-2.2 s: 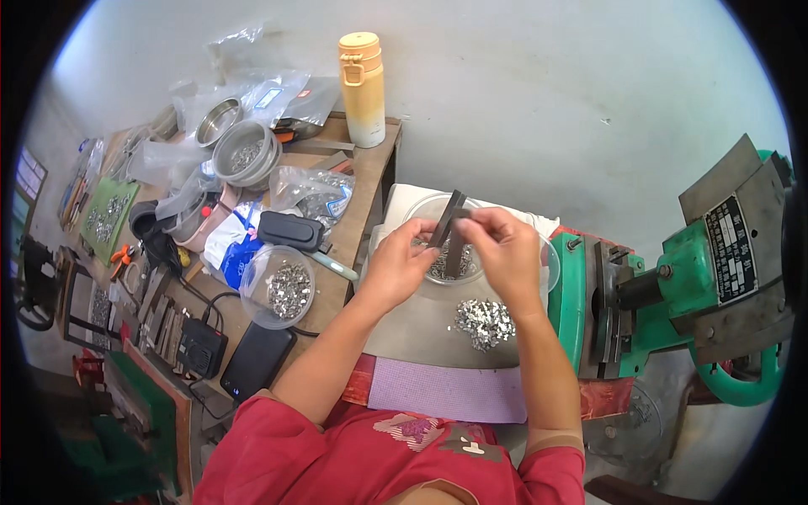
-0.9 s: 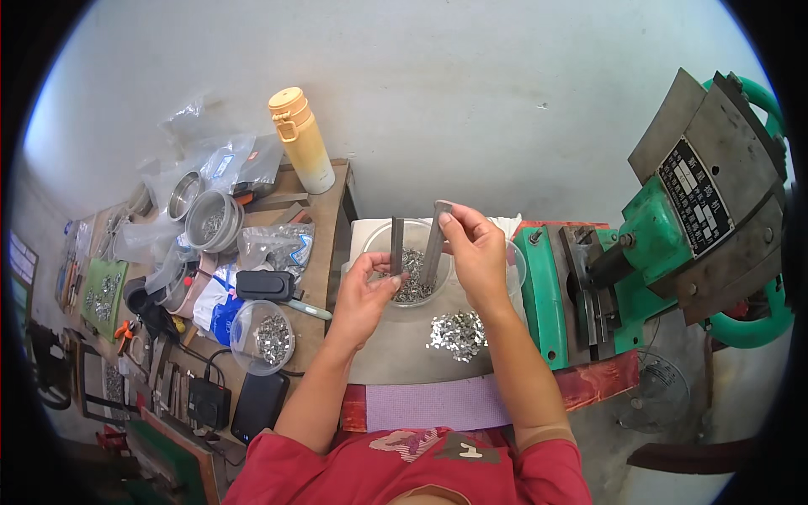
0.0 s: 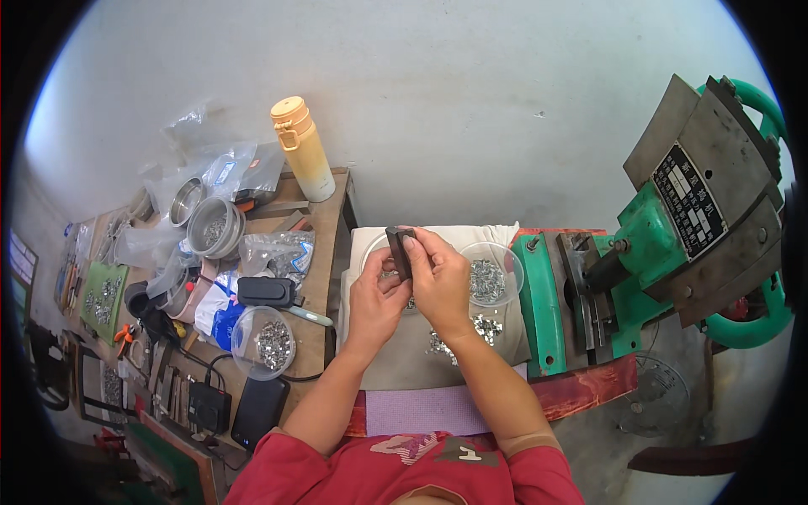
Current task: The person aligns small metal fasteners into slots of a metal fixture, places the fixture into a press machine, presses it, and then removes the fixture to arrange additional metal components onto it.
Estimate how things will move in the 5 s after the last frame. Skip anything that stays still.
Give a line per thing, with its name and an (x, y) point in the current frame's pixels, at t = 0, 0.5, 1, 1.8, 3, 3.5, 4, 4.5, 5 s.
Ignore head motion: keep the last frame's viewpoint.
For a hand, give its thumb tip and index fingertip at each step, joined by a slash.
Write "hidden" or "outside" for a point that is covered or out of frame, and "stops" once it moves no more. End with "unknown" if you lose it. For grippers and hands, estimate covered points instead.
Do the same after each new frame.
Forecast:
slotted dark metal fixture bar: (399, 254) (390, 258) (372, 255) (368, 250) (371, 257) (371, 258) (364, 259) (376, 264) (368, 261)
flat smooth metal cover bar: (409, 246) (407, 243) (396, 259) (387, 258) (381, 259) (382, 255) (375, 254) (403, 248) (413, 261)
left hand: (411, 280)/(399, 249) (408, 279)/(393, 251) (371, 253)/(372, 247) (372, 250)/(371, 243) (392, 277)/(378, 251) (395, 273)/(376, 246) (388, 270)/(371, 250) (384, 269)/(364, 246) (372, 264)/(356, 246)
right hand: (406, 241)/(403, 230) (407, 237)/(400, 231) (405, 261)/(396, 249) (394, 265)/(392, 257) (385, 267)/(379, 251) (385, 261)/(382, 249) (379, 261)/(377, 250) (402, 238)/(400, 232) (408, 243)/(404, 241)

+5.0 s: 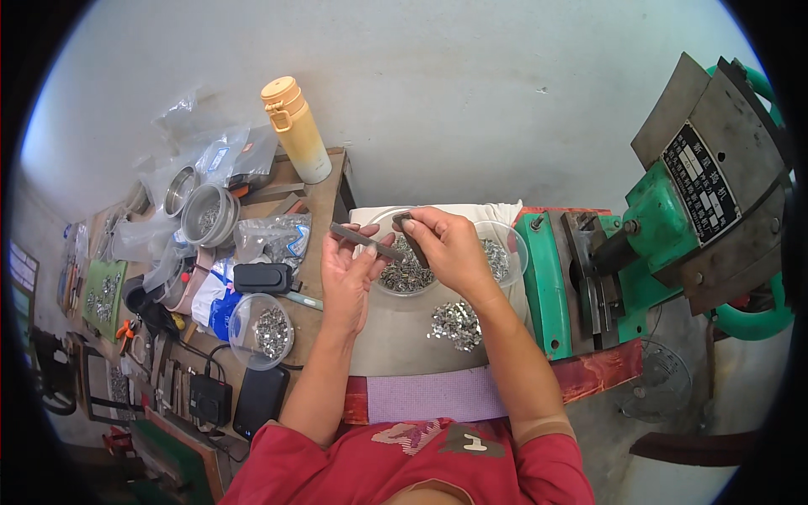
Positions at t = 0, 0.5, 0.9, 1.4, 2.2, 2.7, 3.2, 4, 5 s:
slotted dark metal fixture bar: (366, 242) (402, 295) (436, 389) (443, 391) (440, 389) (440, 389) (440, 389) (441, 389) (446, 385)
flat smooth metal cover bar: (413, 241) (465, 328) (514, 413) (527, 394) (524, 384) (520, 378) stops
left hand: (370, 245)/(354, 226) (396, 283)/(413, 267) (442, 399)/(438, 382) (440, 404)/(441, 390) (424, 354)/(424, 340) (429, 349)/(428, 338) (429, 340)/(427, 333) (407, 395)/(408, 386) (431, 397)/(434, 380)
right hand: (408, 222)/(403, 220) (453, 328)/(451, 313) (533, 391)/(534, 381) (533, 381)/(544, 371) (471, 377)/(475, 373) (502, 270)/(506, 264) (491, 389)/(496, 380) (477, 383)/(481, 375) (457, 390)/(459, 374)

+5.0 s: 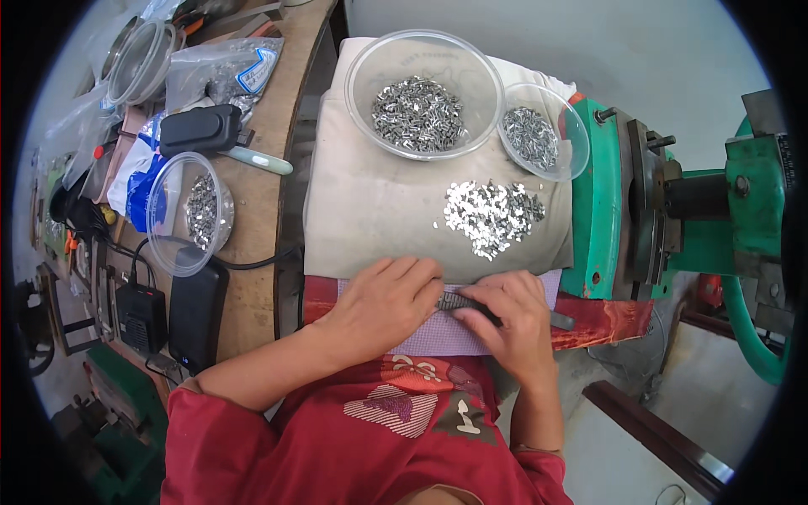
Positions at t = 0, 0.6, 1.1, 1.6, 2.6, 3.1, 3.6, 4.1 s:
slotted dark metal fixture bar: (449, 302) (451, 301) (447, 300) (457, 303) (477, 304) (466, 301) stops
left hand: (425, 313)/(434, 291) (425, 311)/(427, 294) (424, 309)/(428, 296) (429, 309)/(435, 297) (428, 303)/(436, 293) (439, 255)/(449, 243) (445, 242)/(445, 234) (445, 238)/(443, 230)
right hand: (462, 310)/(469, 289) (449, 239)/(454, 231) (461, 312)/(466, 299) (487, 278)/(485, 254) (212, 491)/(256, 341) outside/(422, 447) (453, 490)/(431, 435) outside/(498, 500)

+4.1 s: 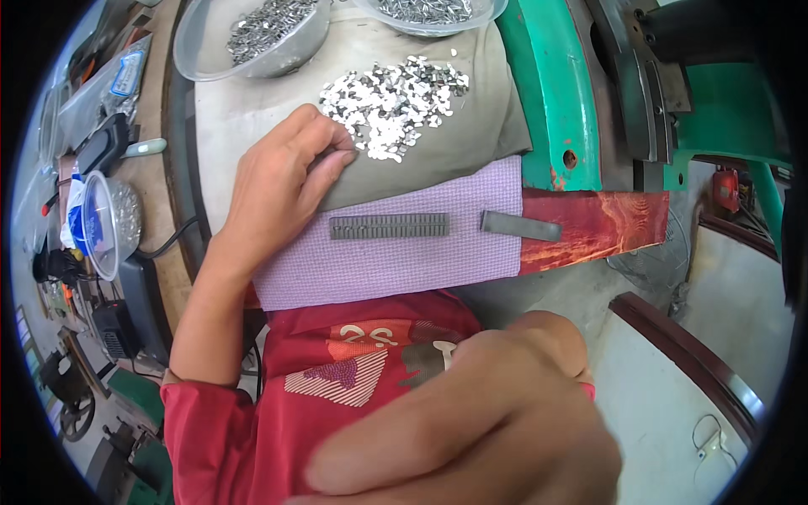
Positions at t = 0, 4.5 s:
left hand: (345, 156)/(339, 147) (360, 186)/(351, 165)

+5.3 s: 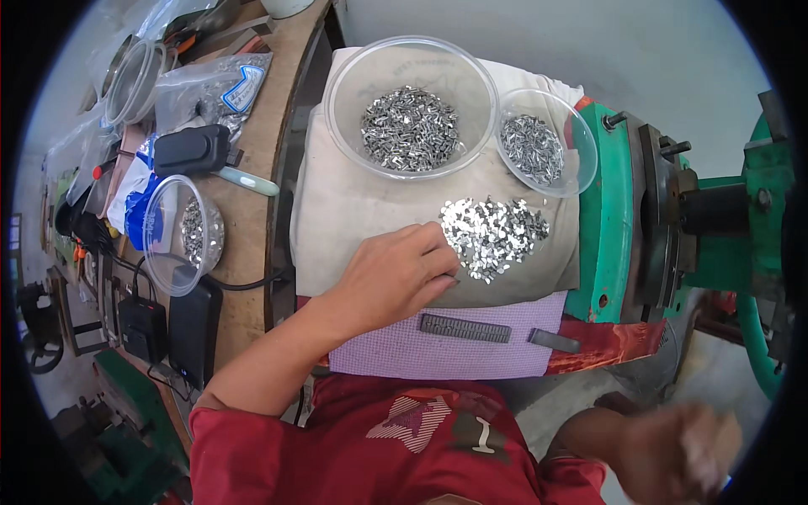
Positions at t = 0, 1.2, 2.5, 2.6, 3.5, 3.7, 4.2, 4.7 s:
left hand: (442, 286)/(439, 273) (425, 335)/(427, 323) (427, 342)/(430, 327) (427, 342)/(429, 328) unknown

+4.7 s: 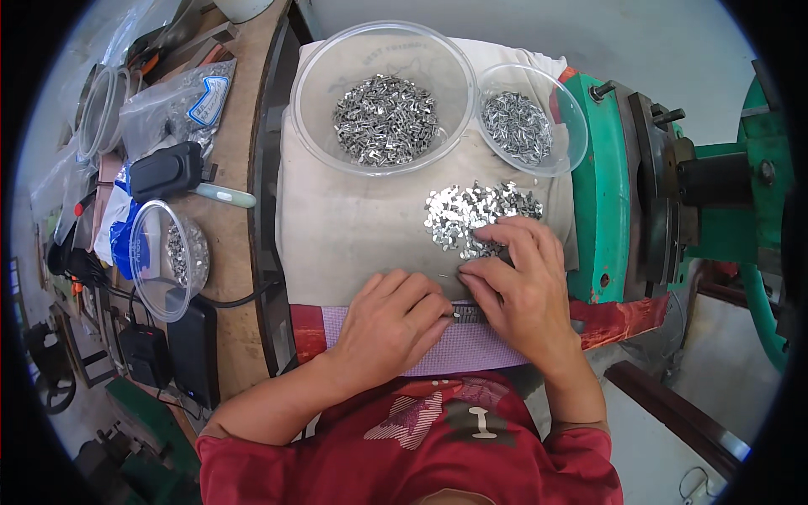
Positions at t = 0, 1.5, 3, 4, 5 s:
slotted dark metal fixture bar: (463, 313) (462, 313) (466, 299) (473, 300) hidden
left hand: (441, 325)/(440, 314) (436, 331)/(443, 304) (448, 315)/(453, 287) (452, 316)/(453, 303) unknown
right hand: (473, 279)/(477, 268) (480, 328)/(487, 309) (485, 309)/(491, 297) (499, 284)/(503, 274) (501, 282)/(504, 274)

